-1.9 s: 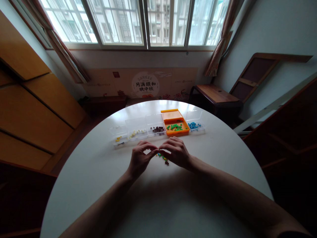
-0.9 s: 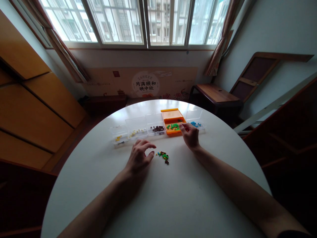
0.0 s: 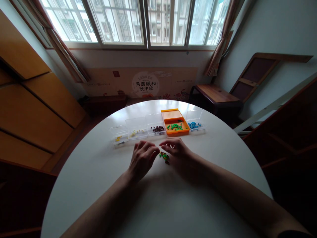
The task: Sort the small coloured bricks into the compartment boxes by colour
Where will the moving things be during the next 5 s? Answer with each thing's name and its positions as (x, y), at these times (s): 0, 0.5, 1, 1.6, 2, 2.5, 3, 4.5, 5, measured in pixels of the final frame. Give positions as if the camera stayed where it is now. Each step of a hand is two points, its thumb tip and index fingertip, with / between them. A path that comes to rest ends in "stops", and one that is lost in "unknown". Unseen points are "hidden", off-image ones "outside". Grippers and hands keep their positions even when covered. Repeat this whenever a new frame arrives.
small blue brick: (159, 151) (161, 145) (195, 119) hidden hidden hidden hidden hidden hidden
small green brick: hidden hidden hidden (160, 155) (161, 155) (160, 149) (166, 137) hidden hidden
left hand: (158, 151)/(158, 152) (159, 152)/(157, 152) (156, 155)/(160, 155) (159, 156)/(161, 156) (159, 155)/(160, 156) (158, 151)/(158, 151) (158, 151)/(157, 151) (160, 157)/(162, 159) (158, 151)/(159, 151)
right hand: (162, 147)/(160, 148) (165, 145)/(161, 145) (195, 121)/(195, 118) (186, 124)/(184, 122) (173, 133)/(170, 133) (161, 151)/(159, 152) (168, 138)/(165, 138) (177, 131)/(174, 130) (165, 144)/(164, 145)

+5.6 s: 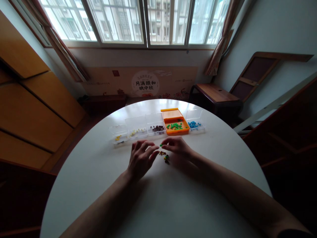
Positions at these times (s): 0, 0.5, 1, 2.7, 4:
bright green brick: (161, 145) (181, 124) hidden hidden hidden
left hand: (157, 151)/(159, 148) (162, 159)/(166, 156) (161, 159)/(166, 156) (158, 155)/(160, 156) (157, 150)/(155, 152)
right hand: (161, 147)/(161, 146) (181, 123)/(180, 123) (181, 124)/(180, 123) (166, 141)/(164, 140) (160, 152)/(157, 152)

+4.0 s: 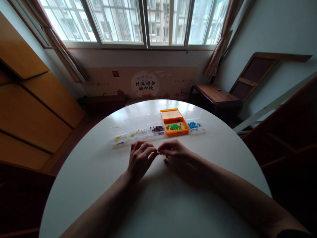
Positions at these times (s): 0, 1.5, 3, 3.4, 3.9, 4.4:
small green brick: (158, 151) (174, 129) hidden hidden hidden hidden
small yellow brick: hidden (161, 157) (116, 131) hidden hidden hidden
small white brick: hidden hidden hidden (157, 154) (155, 148) (153, 148)
left hand: (158, 151)/(156, 153) (160, 158)/(161, 159) (115, 131)/(114, 131) (112, 131)/(112, 131) (154, 150)/(152, 148) (152, 149)/(152, 150)
right hand: (160, 153)/(157, 153) (175, 130)/(173, 129) (161, 150)/(157, 148) (160, 153)/(158, 156) (156, 148)/(156, 149) (155, 150)/(152, 151)

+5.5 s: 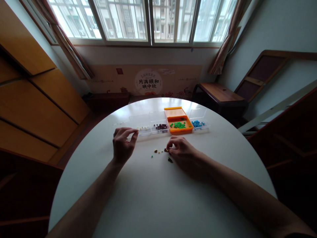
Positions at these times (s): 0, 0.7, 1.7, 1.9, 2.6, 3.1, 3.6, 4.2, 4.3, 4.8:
small yellow brick: (158, 153) (158, 153) (135, 132) (122, 127) hidden hidden hidden hidden hidden hidden
small yellow brick: (161, 151) (161, 151) (159, 151) (159, 152) (160, 146) (159, 145) (122, 127) hidden hidden hidden
left hand: (137, 132)/(137, 132) (154, 145)/(154, 144) (134, 131)/(133, 132) (121, 127)/(120, 127) (158, 148)/(157, 147) (157, 147)/(158, 148) (120, 127)/(120, 126) (149, 143)/(149, 143) (154, 149)/(154, 149) (155, 150)/(156, 153)
right hand: (171, 150)/(167, 151) (164, 147)/(164, 148) (161, 154)/(157, 153) (160, 153)/(161, 156) (161, 146)/(161, 148) (161, 148)/(158, 148) (168, 143)/(164, 142) stops

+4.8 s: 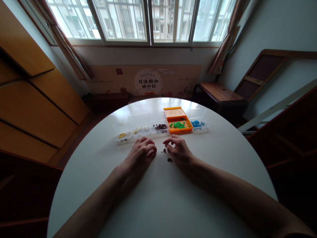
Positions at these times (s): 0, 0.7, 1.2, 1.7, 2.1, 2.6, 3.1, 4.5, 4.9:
small brown brick: (156, 151) (159, 147) (159, 150) (163, 141) (162, 125) hidden hidden hidden hidden
small brown brick: hidden hidden hidden (160, 154) (160, 154) (163, 152) (159, 149) (162, 121) hidden
left hand: (154, 151)/(155, 153) (160, 148)/(157, 149) (157, 150)/(155, 151) (144, 150)/(148, 151) (150, 156)/(153, 150) (159, 158)/(164, 155) (157, 150)/(158, 152) (161, 164)/(162, 164) (163, 163)/(166, 162)
right hand: (167, 145)/(163, 145) (161, 149)/(159, 149) (160, 150)/(159, 150) (164, 141)/(163, 141) (164, 126)/(162, 125) (167, 133)/(164, 134) (163, 140)/(161, 140) (163, 124)/(161, 122) (166, 128)/(164, 127)

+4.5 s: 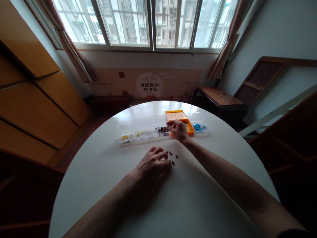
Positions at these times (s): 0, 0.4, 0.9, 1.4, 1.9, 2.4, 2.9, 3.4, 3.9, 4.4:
small brown brick: (170, 162) (171, 161) (167, 160) (165, 158) (157, 141) (161, 140) (166, 122) hidden hidden hidden
small brown brick: (174, 163) (174, 163) (174, 163) (174, 163) (174, 163) (174, 163) (174, 163) (174, 163) (166, 151) (160, 144)
left hand: (168, 165)/(169, 166) (170, 164)/(173, 164) (168, 161)/(167, 165) (166, 158)/(166, 160) (159, 142)/(159, 142) (158, 140)/(157, 142) (157, 143)/(155, 143) (172, 164)/(177, 162) (167, 151)/(167, 152) (161, 143)/(159, 145)
right hand: (169, 126)/(167, 125) (172, 130)/(170, 129) (172, 133)/(169, 133) (170, 137)/(168, 137) (162, 144)/(161, 141) (162, 141)/(161, 140) (166, 125)/(165, 123) (171, 130)/(170, 129) (169, 137)/(167, 136) (162, 144)/(161, 145)

